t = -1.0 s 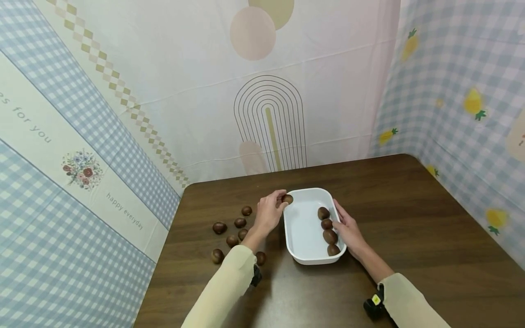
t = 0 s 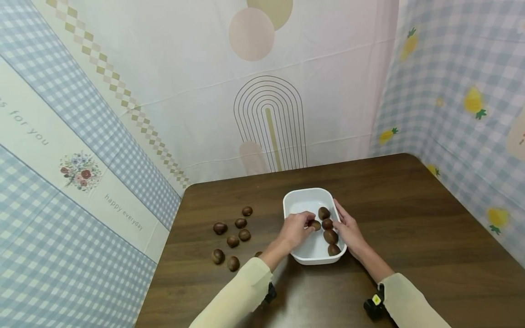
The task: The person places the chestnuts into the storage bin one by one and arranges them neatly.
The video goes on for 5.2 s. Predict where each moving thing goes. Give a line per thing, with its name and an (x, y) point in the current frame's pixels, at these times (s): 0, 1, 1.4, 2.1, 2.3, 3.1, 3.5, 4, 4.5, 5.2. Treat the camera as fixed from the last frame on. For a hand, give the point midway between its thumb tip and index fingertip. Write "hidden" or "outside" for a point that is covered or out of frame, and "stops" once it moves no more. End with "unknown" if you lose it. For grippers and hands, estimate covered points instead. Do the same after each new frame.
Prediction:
brown chestnut: (315, 225) (321, 252) stops
brown chestnut: (247, 211) (247, 211) (247, 211) (247, 211) (247, 211) (248, 211) (248, 211) (251, 210) (262, 201) (295, 203)
left hand: (316, 222) (320, 245) (320, 237) (265, 195) (253, 194) (250, 205) (251, 206) (254, 206) (264, 197) (297, 200)

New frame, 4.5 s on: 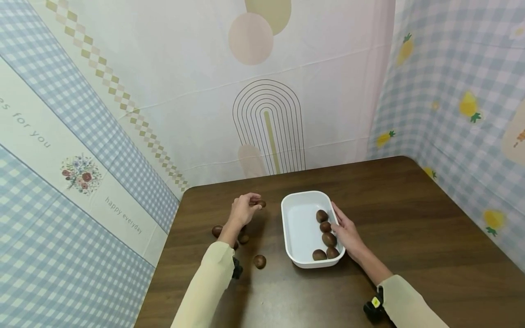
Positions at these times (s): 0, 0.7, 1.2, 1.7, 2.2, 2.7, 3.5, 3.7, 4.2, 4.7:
brown chestnut: (261, 204) (294, 206) (307, 220) (317, 245) (318, 242) (316, 241) (319, 246) stops
left hand: (263, 200) (296, 203) (310, 216) (312, 224) (320, 241) (319, 239) (316, 240) (312, 230) (278, 199) (249, 200)

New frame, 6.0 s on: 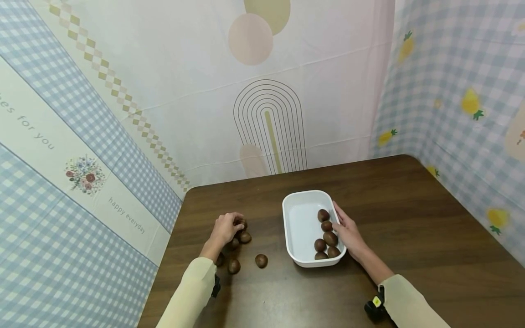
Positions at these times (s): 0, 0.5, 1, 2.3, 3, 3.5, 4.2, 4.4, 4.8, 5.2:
brown chestnut: (242, 224) (243, 216) (266, 201) (314, 226) (317, 232) stops
left hand: (246, 221) (246, 212) (270, 197) (318, 223) (318, 223) (308, 208) (244, 196) (234, 204) (225, 219) (226, 225)

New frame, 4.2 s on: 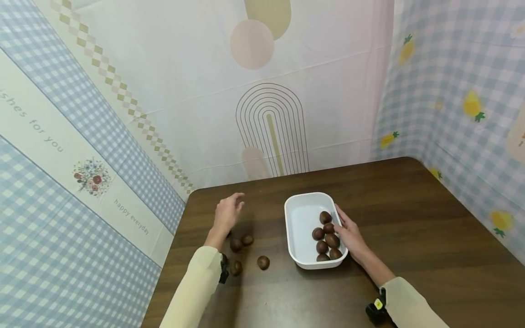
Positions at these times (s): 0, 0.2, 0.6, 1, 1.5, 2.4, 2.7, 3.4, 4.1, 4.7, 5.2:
dark brown chestnut: (223, 232) (223, 232) (223, 232) (224, 231) (224, 233) (239, 214) (251, 208) (277, 202) (302, 207) (313, 214) (313, 218)
left hand: (247, 198) (236, 206) (227, 220) (228, 226) (228, 231) (243, 211) (255, 205) (283, 198) (307, 203) (317, 212) (315, 215)

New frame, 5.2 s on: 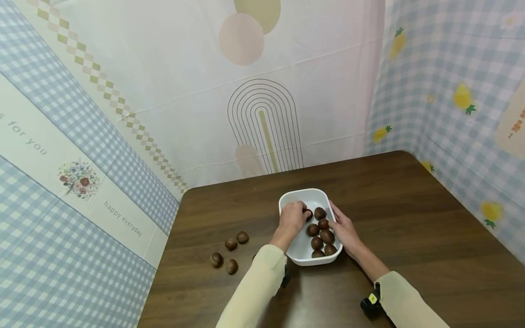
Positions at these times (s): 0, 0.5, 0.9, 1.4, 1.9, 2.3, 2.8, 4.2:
brown chestnut: (259, 260) (259, 260) (259, 260) (259, 260) (259, 260) (259, 260) (259, 260) (266, 237)
left hand: (310, 212) (309, 210) (295, 196) (261, 198) (255, 222) (257, 243) (261, 258) (268, 235)

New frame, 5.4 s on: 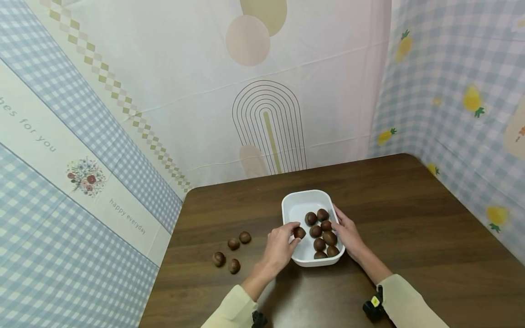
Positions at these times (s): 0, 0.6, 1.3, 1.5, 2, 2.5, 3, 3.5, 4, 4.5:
brown chestnut: (299, 233) (306, 239) (308, 248) stops
left hand: (302, 231) (307, 240) (305, 249) (307, 249) (305, 231) (270, 208) (232, 223) (224, 246) (231, 256) (235, 261)

